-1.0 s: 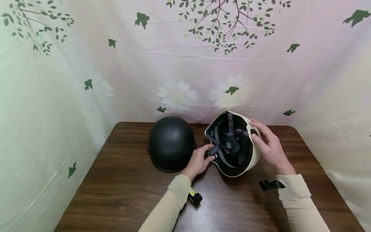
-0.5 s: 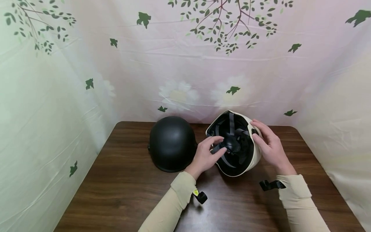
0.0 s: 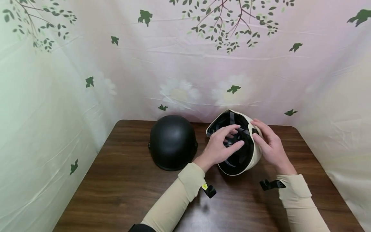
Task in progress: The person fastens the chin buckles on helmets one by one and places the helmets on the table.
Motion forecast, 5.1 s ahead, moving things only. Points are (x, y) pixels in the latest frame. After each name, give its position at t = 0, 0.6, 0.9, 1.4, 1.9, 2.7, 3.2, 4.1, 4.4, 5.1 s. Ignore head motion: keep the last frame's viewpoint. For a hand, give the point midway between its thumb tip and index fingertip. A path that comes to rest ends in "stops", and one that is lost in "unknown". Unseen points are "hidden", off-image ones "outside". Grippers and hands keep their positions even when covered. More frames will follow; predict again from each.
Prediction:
left hand: (245, 135) (254, 132) (258, 132) (258, 133) (257, 135) (253, 135) (247, 132) (232, 128) (230, 128) (218, 128)

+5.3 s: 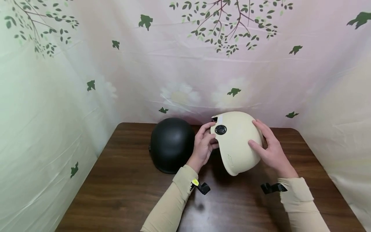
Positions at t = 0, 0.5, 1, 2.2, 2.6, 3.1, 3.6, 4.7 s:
cream helmet: (238, 142) (238, 141) (232, 140) (233, 142) (235, 144) (232, 150) (231, 150) (226, 147)
left hand: (219, 129) (220, 129) (217, 130) (219, 133) (222, 135) (224, 140) (224, 140) (187, 135)
right hand: (256, 132) (256, 132) (253, 133) (254, 137) (255, 140) (251, 144) (246, 145) (242, 143)

